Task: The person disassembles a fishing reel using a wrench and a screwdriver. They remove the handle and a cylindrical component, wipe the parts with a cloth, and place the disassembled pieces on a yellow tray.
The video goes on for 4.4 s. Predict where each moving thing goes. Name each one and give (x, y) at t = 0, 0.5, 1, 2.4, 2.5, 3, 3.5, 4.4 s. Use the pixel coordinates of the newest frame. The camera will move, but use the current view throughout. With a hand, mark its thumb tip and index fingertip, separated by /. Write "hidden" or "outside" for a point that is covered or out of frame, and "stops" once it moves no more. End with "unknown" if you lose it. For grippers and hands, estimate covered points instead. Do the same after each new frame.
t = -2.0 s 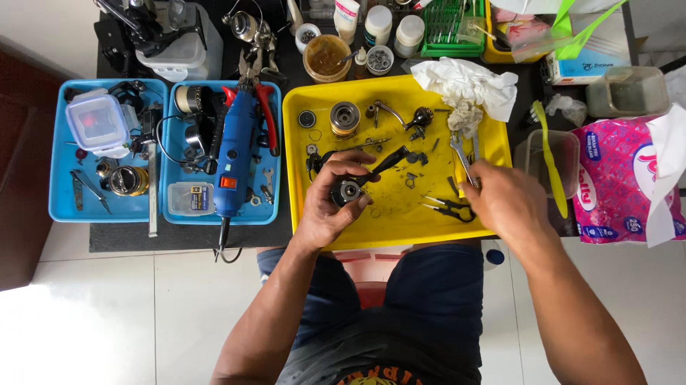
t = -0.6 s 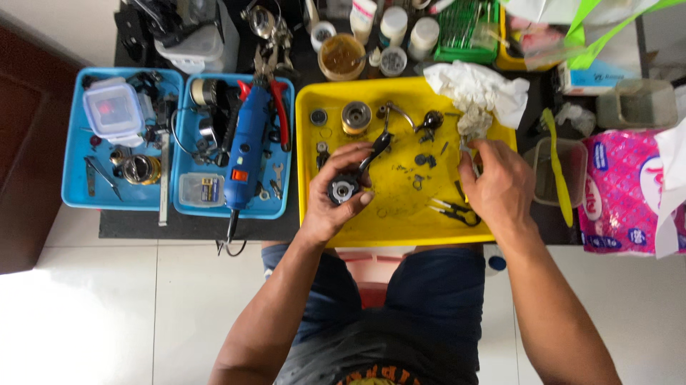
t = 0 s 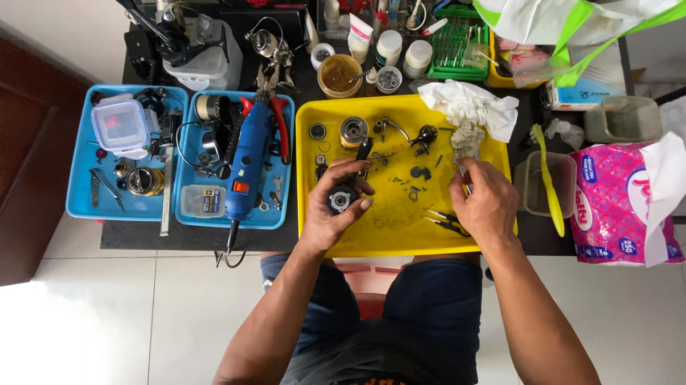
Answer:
black fishing reel body: (343, 196) (324, 188) (361, 183) (317, 177) (316, 177) (316, 179) (317, 180) (323, 185)
yellow-handled screwdriver: (461, 191) (461, 191) (461, 191) (461, 191) (461, 191) (461, 191) (459, 182) (525, 148)
crumpled white tissue: (471, 105) (471, 105) (471, 105) (452, 117) (452, 112) stops
left hand: (372, 203)/(364, 166) (350, 180)/(336, 155) (389, 184)/(385, 161) (341, 174)/(334, 156) (341, 173)/(335, 155) (340, 175)/(334, 157) (340, 174)/(334, 159) (350, 186)/(345, 176)
right hand: (459, 172)/(458, 162) (456, 171)/(457, 161) (457, 170)/(458, 159) (467, 133)/(475, 132) (469, 132)/(476, 130) (475, 159)/(481, 146) (453, 192)/(467, 195) (537, 146)/(543, 142)

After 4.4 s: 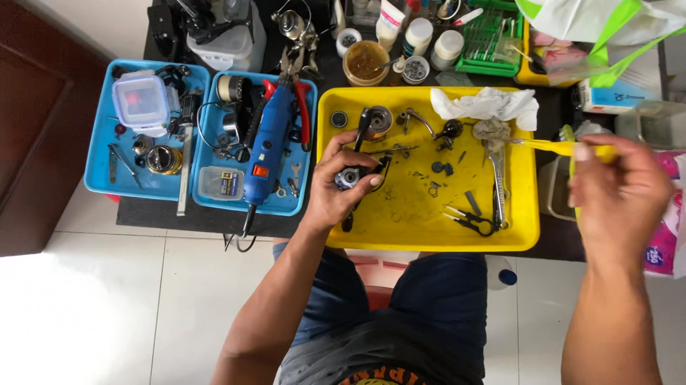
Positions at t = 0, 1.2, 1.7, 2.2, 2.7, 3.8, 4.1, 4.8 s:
black fishing reel body: (350, 174) (401, 187) (408, 193) (409, 193) (407, 192) (407, 195) (407, 200) (379, 189)
yellow-handled screwdriver: (563, 148) (509, 170) (510, 178) (512, 183) (499, 175) (502, 206) (498, 208) (458, 185)
left hand: (378, 177)/(374, 166) (429, 201)/(421, 189) (438, 208)/(429, 194) (438, 208)/(431, 194) (437, 207)/(429, 193) (430, 193)/(427, 188) (430, 195)/(427, 195) (405, 193)/(394, 189)
right hand: (576, 147)/(582, 142) (588, 136)/(530, 173) (596, 147)/(525, 190) (595, 152)/(530, 195) (572, 144)/(514, 187) (580, 198)/(523, 221) (573, 197)/(524, 225) (482, 170)/(490, 176)

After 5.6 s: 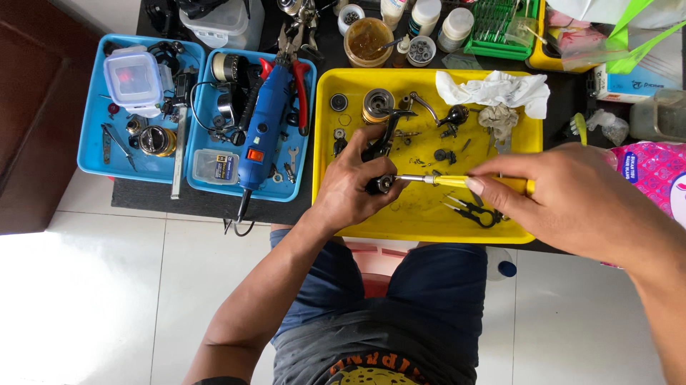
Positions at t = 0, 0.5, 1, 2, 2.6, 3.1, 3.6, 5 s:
yellow-handled screwdriver: (461, 182) (452, 184) (448, 187) (457, 186) (449, 194) (447, 199) (445, 194) (436, 196)
left hand: (405, 182)/(393, 177) (404, 178)/(393, 170) (401, 180)/(392, 173) (407, 189)/(397, 167) (401, 187)/(396, 172) (398, 181)/(390, 173) (393, 184)/(389, 176) (383, 188)/(376, 182)
right hand: (476, 189)/(470, 174) (461, 197)/(470, 180) (471, 191)/(458, 181) (462, 200)/(471, 186) (450, 203)/(452, 192) (448, 207)/(447, 214) (442, 198)/(463, 186) (427, 203)/(446, 193)

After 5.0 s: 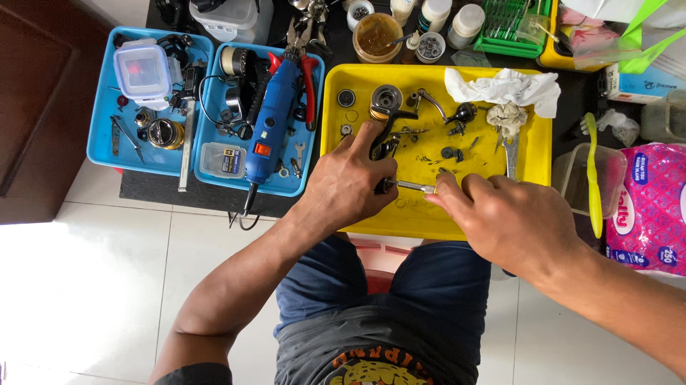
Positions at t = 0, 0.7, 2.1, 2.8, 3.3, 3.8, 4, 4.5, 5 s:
black fishing reel body: (383, 178) (381, 179) (373, 174) (374, 172) (371, 168) (376, 169) (378, 172) (383, 178) (376, 173)
yellow-handled screwdriver: (445, 191) (445, 193) (436, 190) (441, 188) (450, 183) (449, 199) (444, 205) (439, 211) (437, 204)
left hand: (391, 183)/(384, 177) (391, 189)/(384, 179) (382, 185)/(378, 173) (384, 184)/(380, 170) (382, 181)/(380, 162) (387, 188)/(386, 163) (389, 184)/(385, 165) (385, 183)/(382, 169) (389, 183)/(377, 170)
right hand: (435, 199)/(455, 188) (437, 197)/(461, 199) (440, 203)/(459, 199) (438, 199)/(458, 187) (448, 201)/(451, 179) (445, 214)/(445, 192) (440, 209)/(441, 220) (432, 224)/(452, 232) (435, 206)/(448, 214)

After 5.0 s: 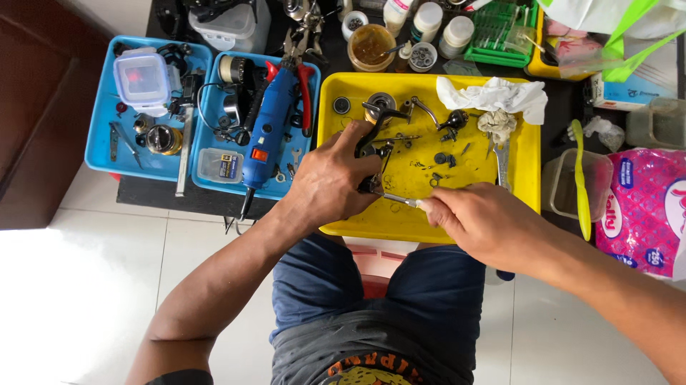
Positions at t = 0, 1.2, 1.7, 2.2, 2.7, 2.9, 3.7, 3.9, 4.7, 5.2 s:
yellow-handled screwdriver: (429, 206) (431, 201) (433, 202) (436, 199) (438, 199) (437, 200) (438, 189) stops
left hand: (382, 186)/(370, 173) (381, 185)/(375, 170) (384, 186)/(380, 170) (397, 184)/(387, 169) (398, 185)/(383, 173) (398, 186)/(382, 176) (397, 183)/(383, 174) (395, 184)/(384, 173) (388, 186)/(379, 173) (388, 185)/(379, 173)
right hand: (427, 208)/(440, 216) (430, 207)/(448, 196) (427, 210)/(453, 201) (428, 212)/(450, 191) (431, 213)/(449, 188) (433, 208)/(454, 199) (448, 205)/(443, 181) (446, 204)/(441, 182) (438, 206)/(446, 185) (435, 207)/(445, 178)

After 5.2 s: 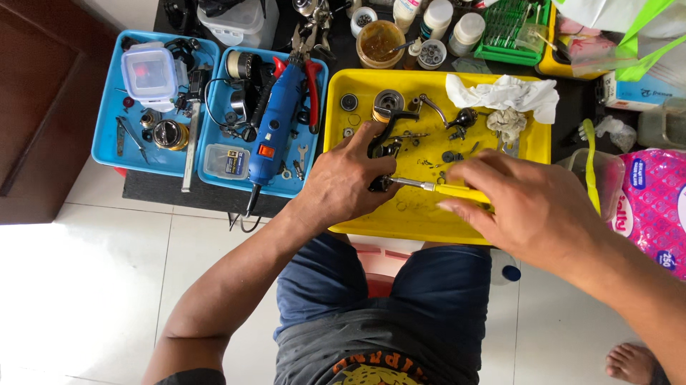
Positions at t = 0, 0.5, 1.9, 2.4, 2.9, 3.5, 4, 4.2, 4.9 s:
right hand: (445, 205)/(455, 177) (447, 202)/(458, 177) (449, 180)/(462, 217) (445, 193)/(461, 184) (439, 192)/(452, 185) (447, 189)/(466, 185) (446, 188)/(468, 186) (444, 189)/(455, 175) (452, 196)/(463, 182)

